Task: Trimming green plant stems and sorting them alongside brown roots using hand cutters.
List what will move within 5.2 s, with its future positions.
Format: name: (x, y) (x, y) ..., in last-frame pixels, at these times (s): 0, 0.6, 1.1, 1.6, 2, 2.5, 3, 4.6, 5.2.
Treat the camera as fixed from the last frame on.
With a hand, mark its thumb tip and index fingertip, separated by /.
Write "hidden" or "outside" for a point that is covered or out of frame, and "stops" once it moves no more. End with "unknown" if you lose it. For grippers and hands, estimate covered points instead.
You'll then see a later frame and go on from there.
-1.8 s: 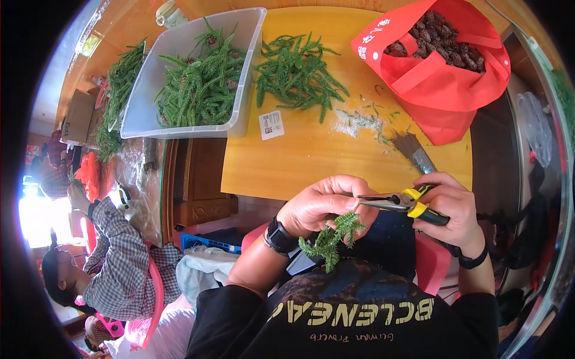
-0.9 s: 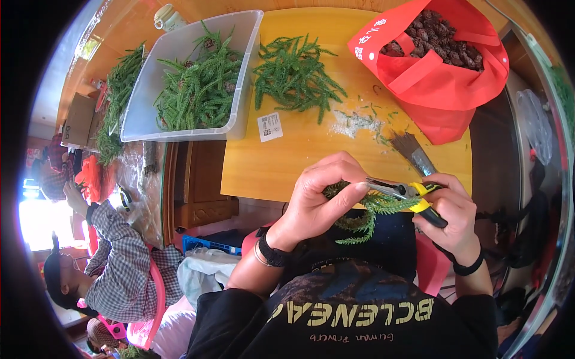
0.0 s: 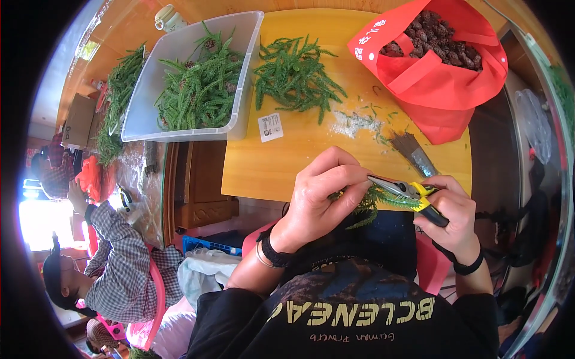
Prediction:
yellow and black needle-nose pliers: (413, 195) (413, 199) (416, 192) (432, 187) (424, 186) (421, 188) (420, 190) (422, 196) (427, 214)
green fir sprig with pine cone: (367, 201) (367, 200) (367, 199) (367, 186) (363, 186) (359, 188) (355, 195) (361, 189) (370, 198)
right hand: (413, 223)/(430, 211) (411, 228)/(429, 213) (414, 212)/(439, 209) (432, 218)/(455, 206) (430, 218)/(447, 204) (426, 218)/(446, 205) (432, 221)/(456, 205) (434, 226)/(458, 210) (449, 231)/(446, 232)

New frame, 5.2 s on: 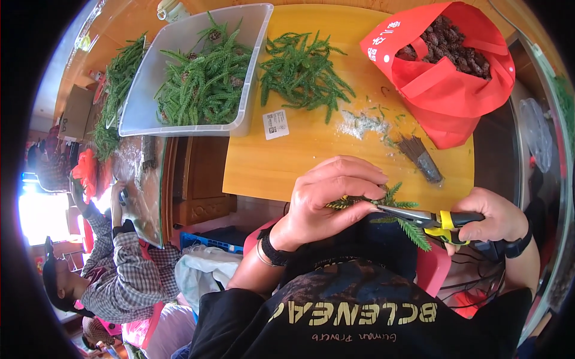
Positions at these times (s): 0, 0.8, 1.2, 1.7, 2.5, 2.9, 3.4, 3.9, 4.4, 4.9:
yellow and black needle-nose pliers: (435, 221) (434, 252) (465, 206) (432, 186) (428, 190) (429, 191) (427, 192) (427, 194) (428, 191) (437, 189)
green fir sprig with pine cone: (382, 205) (374, 233) (365, 206) (366, 201) (367, 201) (370, 201) (368, 204) (368, 205) (368, 202) (365, 197)
left hand: (375, 205)/(373, 193) (368, 235)/(370, 224) (359, 205)/(354, 193) (362, 192)/(358, 184) (363, 192)/(361, 185) (363, 190)/(362, 185) (363, 192)/(360, 189) (364, 194)/(361, 191) (366, 194)/(363, 183) (371, 211)/(364, 183)
right hand: (456, 239)/(452, 239) (472, 275)/(449, 289) (462, 262)/(460, 242) (447, 215)/(459, 201) (447, 221)/(462, 207) (450, 219)/(464, 208) (443, 220)/(453, 203) (441, 221)/(457, 209) (445, 223)/(457, 208) (454, 215)/(462, 198)

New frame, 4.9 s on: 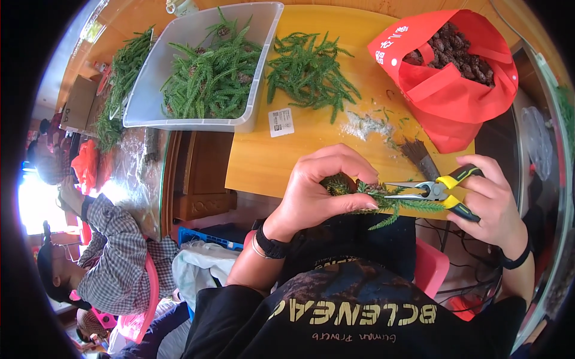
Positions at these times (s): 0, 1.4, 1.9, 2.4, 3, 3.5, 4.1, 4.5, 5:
yellow and black needle-nose pliers: (438, 191) (435, 202) (435, 191) (409, 140) (401, 139) (414, 142) (412, 141) (411, 142) (409, 137)
green fir sprig with pine cone: (370, 196) (370, 218) (369, 209) (388, 186) (386, 182) (390, 185) (390, 187) (388, 189) (386, 181)
left hand: (375, 209)/(369, 182) (371, 212)/(375, 194) (375, 209)/(378, 190) (385, 186)/(380, 169) (392, 189)/(383, 165) (378, 175)/(383, 171) (373, 172)/(377, 168) (373, 175)/(379, 171) (378, 185)/(374, 159)
right hand: (454, 218)/(463, 201) (456, 224)/(473, 212) (454, 223)/(466, 205) (402, 193)/(411, 169) (405, 178)/(411, 171) (407, 181)/(415, 171) (389, 201)/(404, 169) (387, 209)/(401, 172) (387, 204)/(404, 162)

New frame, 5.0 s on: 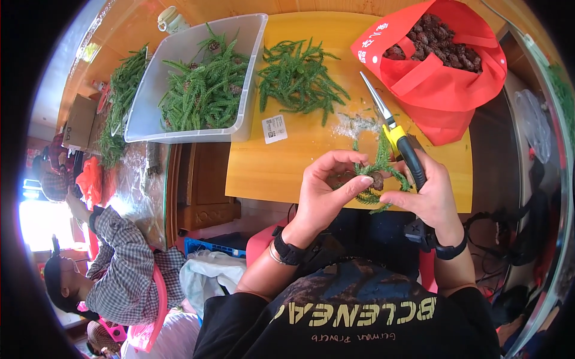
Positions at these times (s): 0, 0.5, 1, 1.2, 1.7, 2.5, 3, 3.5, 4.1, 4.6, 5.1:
yellow and black needle-nose pliers: (394, 130) (418, 123) (399, 132) (409, 126) (444, 131) (455, 146) (458, 161) (442, 164) stops
green fir sprig with pine cone: (376, 177) (368, 171) (376, 172) (379, 166) (229, 74) hidden hidden hidden hidden hidden hidden
left hand: (367, 181)/(362, 155) (360, 176)/(355, 151) (376, 187)/(354, 132) (376, 189)/(352, 129) (231, 94)/(209, 65) (187, 58)/(208, 45) (326, 147)/(330, 131) (310, 149)/(317, 141) (314, 164)/(320, 152) (318, 164)/(322, 151) (313, 165)/(318, 156)
right hand: (379, 199)/(393, 156) (399, 194)/(407, 150) (387, 186)/(395, 166) (398, 176)/(404, 158) (432, 181)/(429, 161) (454, 182)/(448, 172) (461, 180)/(469, 177) (487, 143)/(490, 132) (392, 66)/(384, 50) (390, 74)/(382, 60) (377, 48)/(371, 48)

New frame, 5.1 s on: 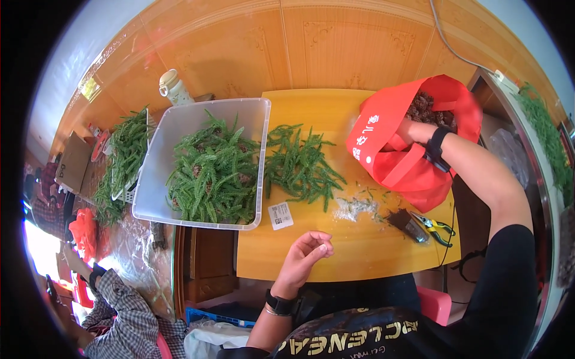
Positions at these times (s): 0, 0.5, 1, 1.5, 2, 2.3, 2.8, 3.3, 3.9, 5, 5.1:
handful of brown pine cones: hidden hidden (442, 102) (374, 199) (356, 201) (361, 202) stops
single small pine cone: hidden hidden hidden hidden (338, 221) (338, 221) (343, 218) (357, 237) (365, 250) (359, 259) (359, 261)
left hand: (325, 246)/(328, 237) (323, 246)/(325, 237) (330, 246)/(334, 237) (334, 243)/(337, 232) (336, 236)/(332, 219) (334, 231)/(324, 216) (329, 227)/(320, 204) (338, 239)/(339, 222) (349, 241)/(348, 231) (340, 240)/(337, 225) (341, 241)/(338, 225)
right hand: (373, 124)/(367, 124) (383, 136)/(373, 127) (433, 108)/(429, 92) (374, 217)/(362, 197) (364, 214)/(350, 190) (374, 218)/(363, 183) (400, 211)/(402, 208) (392, 206)/(396, 202) (393, 202)/(397, 199) (398, 201)/(395, 194) (405, 203)/(404, 195)

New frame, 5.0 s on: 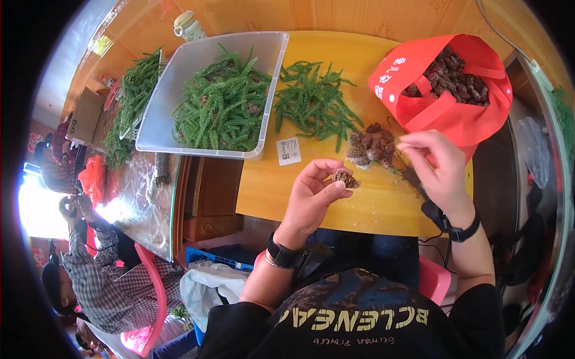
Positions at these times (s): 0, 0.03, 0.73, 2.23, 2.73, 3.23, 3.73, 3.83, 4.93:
single small pine cone: (346, 180) (345, 181) (393, 178) (455, 164) (465, 172) (446, 178) (407, 214) (406, 213) (411, 196)
thin brown wire: (395, 153) (398, 155) (376, 194) (380, 195) (378, 196) (374, 199) hidden hidden (380, 185)
left hand: (341, 183)/(340, 166) (342, 184)/(341, 166) (365, 203)/(356, 176) (362, 207)/(364, 186) (354, 204)/(365, 191) (351, 209)/(365, 197) (370, 215)/(369, 213) (369, 215)/(371, 213) (368, 205)/(369, 199)
right hand: (408, 149)/(406, 140) (416, 150)/(414, 141) (389, 199)/(387, 191) (391, 195)/(390, 187) (389, 196)/(390, 187) (388, 200)/(383, 193) (385, 213)/(358, 209) (387, 211)/(365, 203) (419, 177)/(411, 160)

